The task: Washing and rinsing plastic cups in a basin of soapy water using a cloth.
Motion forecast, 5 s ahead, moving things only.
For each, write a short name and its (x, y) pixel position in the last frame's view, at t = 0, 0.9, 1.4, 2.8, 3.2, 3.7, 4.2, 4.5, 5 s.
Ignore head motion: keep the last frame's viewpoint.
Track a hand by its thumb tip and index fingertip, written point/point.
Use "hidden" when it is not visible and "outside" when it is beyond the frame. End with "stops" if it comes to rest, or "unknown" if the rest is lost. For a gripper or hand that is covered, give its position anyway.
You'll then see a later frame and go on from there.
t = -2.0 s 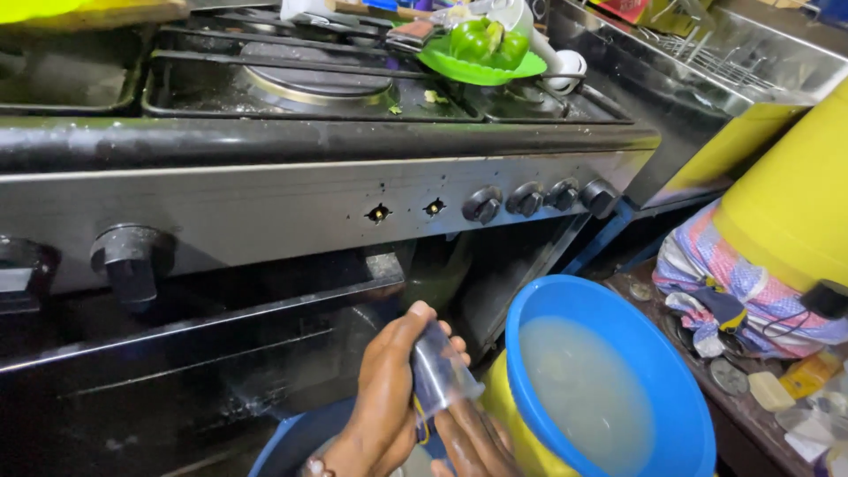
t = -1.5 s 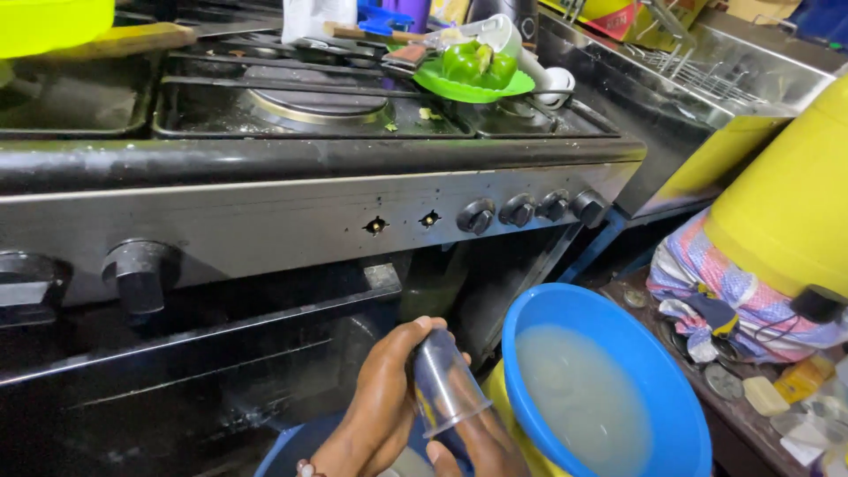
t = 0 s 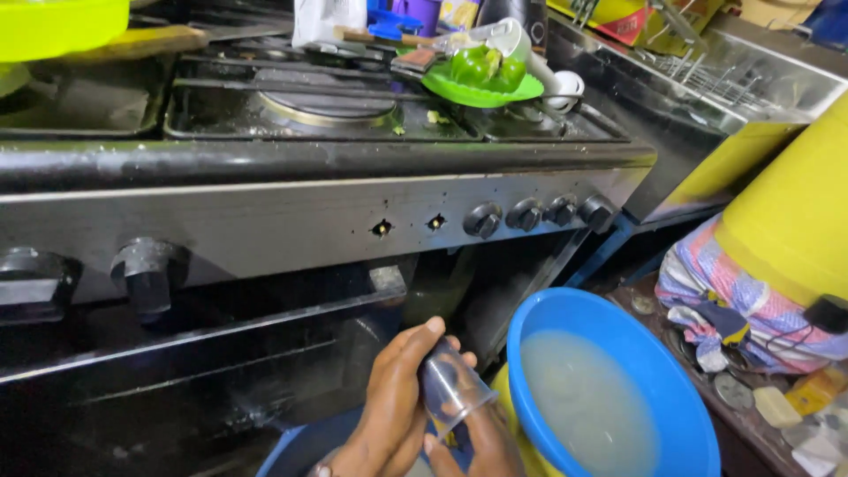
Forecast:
navy and yellow cloth: (444, 384) (443, 434) (522, 409) (500, 378) (497, 398) (456, 372) (482, 342) (480, 372) (467, 395)
clear plastic cup: (454, 387) (447, 378) (470, 419) (465, 387) (467, 399) (447, 380) (452, 372) (459, 340) (490, 388)
left hand: (436, 318)/(446, 332) (431, 314)/(434, 314) (469, 362)/(481, 380) (468, 427)/(465, 409) (456, 440)/(477, 412) (468, 405)/(478, 367) (456, 395)/(468, 356) (449, 378)/(468, 334) (432, 336)/(472, 376)
right hand: (430, 437)/(444, 356) (456, 408)/(444, 396) (514, 374)/(524, 375) (508, 374)/(491, 357) (501, 368)/(482, 366) (478, 390)/(454, 362) (493, 375)/(477, 337) (475, 374)/(498, 339) (503, 353)/(461, 362)

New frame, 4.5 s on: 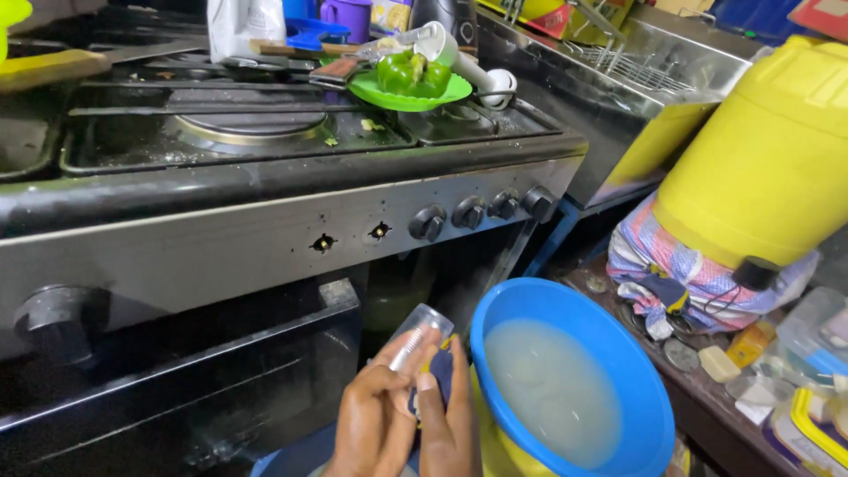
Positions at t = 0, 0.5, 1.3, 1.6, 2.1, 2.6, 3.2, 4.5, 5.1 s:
navy and yellow cloth: (440, 374) (428, 399) (441, 421) (450, 414) (467, 406) (450, 396) (452, 396) (412, 387) (421, 364)
clear plastic cup: (416, 344) (451, 388) (412, 430) (419, 403) (429, 419) (426, 436) (419, 411) (384, 383) (399, 389)
left hand: (407, 384)/(426, 337) (390, 344)/(432, 378) (427, 383)/(415, 414) (422, 386)/(435, 398) (397, 375)/(433, 394) (407, 378)/(410, 405) (386, 370)/(402, 393) (390, 376)/(399, 383) (412, 397)/(419, 386)
right hand: (434, 376)/(456, 339) (461, 352)/(422, 365) (434, 437)/(433, 442) (451, 425)/(449, 432) (446, 373)/(437, 385) (430, 386)/(423, 386) (442, 363)/(434, 359) (424, 367)/(410, 348) (441, 352)/(416, 342)

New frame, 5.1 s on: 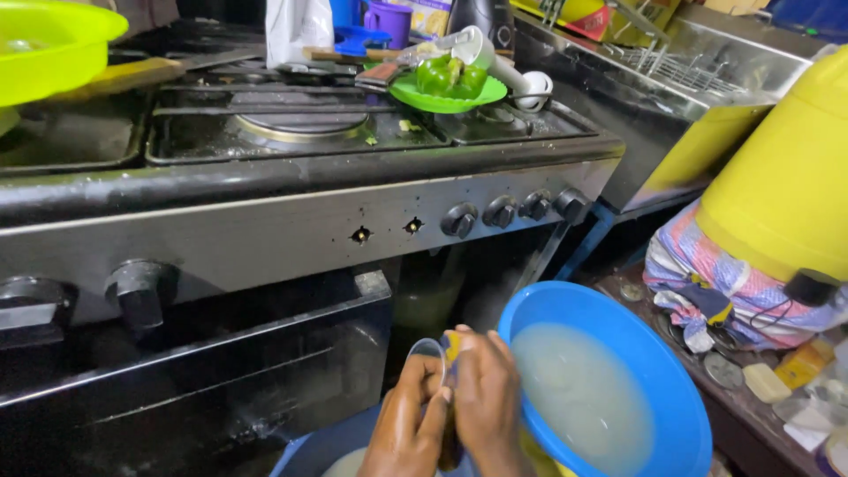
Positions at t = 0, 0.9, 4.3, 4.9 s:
navy and yellow cloth: (452, 355) (460, 371) hidden (352, 421)
clear plastic cup: (431, 378) (432, 356) hidden hidden
left hand: (443, 386)/(450, 376) (425, 384)/(414, 368) unknown
right hand: (472, 344)/(448, 334) (496, 321)/(476, 318) unknown

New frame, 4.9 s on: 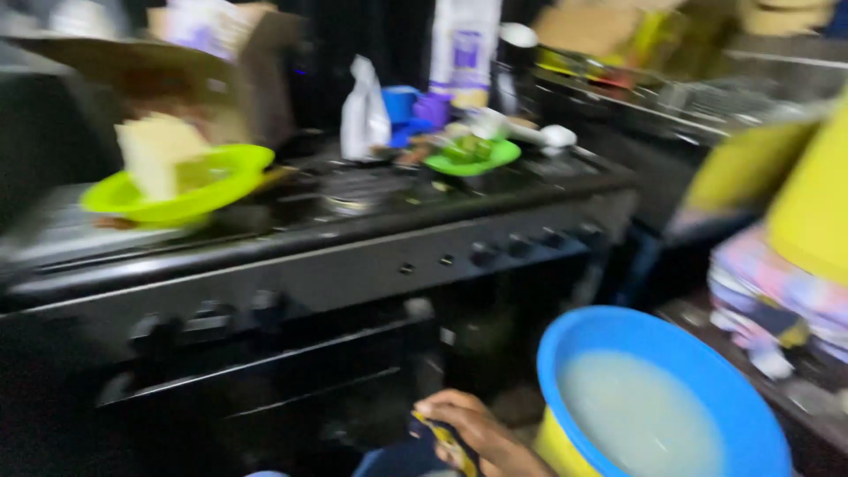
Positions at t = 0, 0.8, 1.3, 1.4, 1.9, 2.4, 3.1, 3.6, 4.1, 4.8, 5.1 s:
navy and yellow cloth: (444, 437) (785, 367) (785, 356) (778, 355) (794, 359) (794, 364) (664, 331) (548, 367) (541, 371) (562, 393) (568, 382)
small clear plastic cup: hidden hidden hidden hidden hidden (684, 374) (645, 360) (554, 381) (552, 383) (540, 354) (552, 354)
right hand: (429, 418)/(419, 416) (788, 341)/(776, 355) (792, 327)/(781, 341) (784, 323)/(774, 337) (799, 325)/(784, 337) (804, 328)/(788, 341) (681, 338)/(686, 316) (572, 347)/(556, 358) (560, 349)/(542, 365) (556, 358)/(539, 354) (551, 364)/(545, 368)

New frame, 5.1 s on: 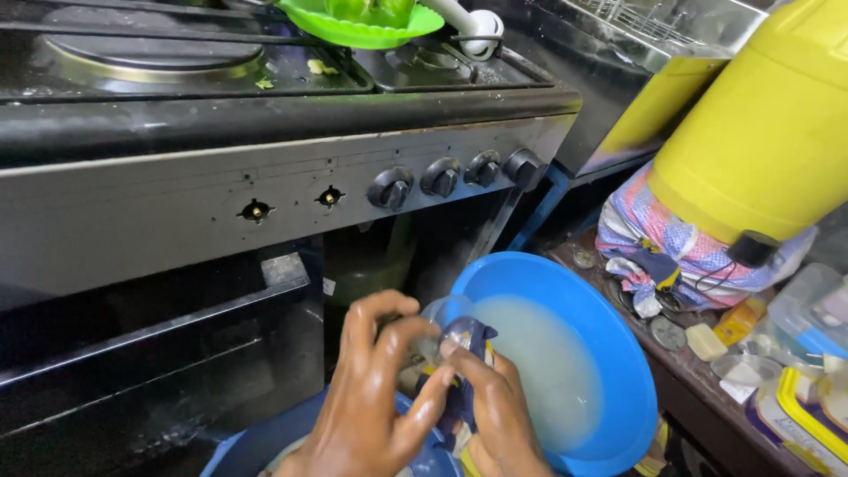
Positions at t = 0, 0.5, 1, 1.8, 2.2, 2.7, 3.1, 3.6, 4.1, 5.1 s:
navy and yellow cloth: (464, 364) (465, 349) (401, 378) (419, 362) (434, 338) (433, 337) (431, 343) (451, 342) (428, 358) (389, 385)
small clear plastic cup: (447, 329) (380, 319) (387, 349) (407, 346) (415, 331) (410, 336) (409, 341) (429, 342) (387, 341) (377, 347)
left hand: (442, 369)/(437, 326) (355, 277)/(391, 277) (415, 331)/(422, 336) (397, 321)/(431, 317) (395, 313)/(424, 301) (401, 331)/(418, 309) (411, 335)/(425, 309) (418, 357)/(444, 320) (397, 329)/(411, 312) (380, 313)/(405, 327)
right hand: (445, 343)/(436, 344) (487, 329)/(490, 322) (399, 401)/(379, 381) (414, 378)/(415, 339) (411, 345)/(440, 309) (419, 333)/(432, 343) (431, 339)/(431, 333) (445, 337)/(457, 339) (416, 345)/(429, 333) (405, 413)/(383, 378)

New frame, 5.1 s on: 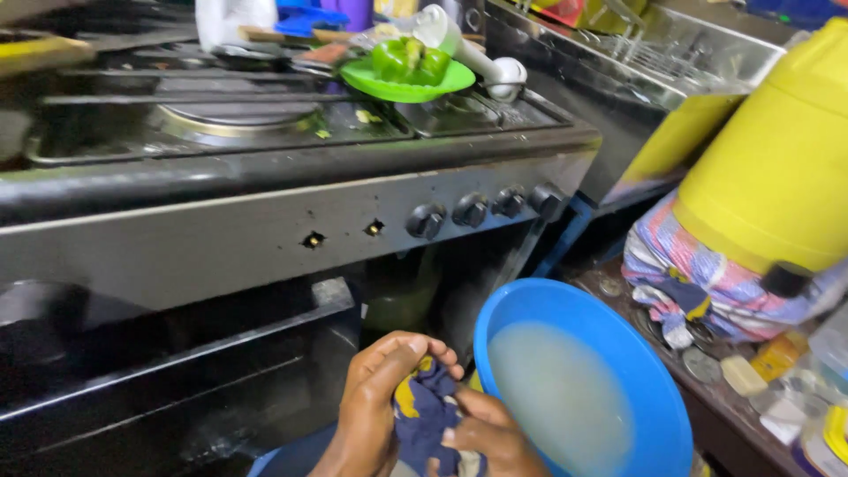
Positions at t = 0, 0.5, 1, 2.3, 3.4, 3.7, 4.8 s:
navy and yellow cloth: (427, 411) (435, 389) (435, 406) (447, 372) (457, 384) (475, 386) (488, 385)
small clear plastic cup: (417, 374) (421, 359) (416, 372) hidden hidden hidden (482, 398)
left hand: (421, 342)/(443, 355) (413, 331)/(446, 336) (433, 345)/(465, 349) (442, 366)/(452, 376) (443, 383)/(451, 371) (450, 372)/(486, 371) (478, 443)/(500, 431)
right hand: (443, 438)/(421, 404) (416, 421)/(420, 357) (411, 424)/(411, 363) (446, 391)/(433, 359) (456, 395)/(442, 370) (465, 378)/(455, 355) (508, 373)/(484, 375)

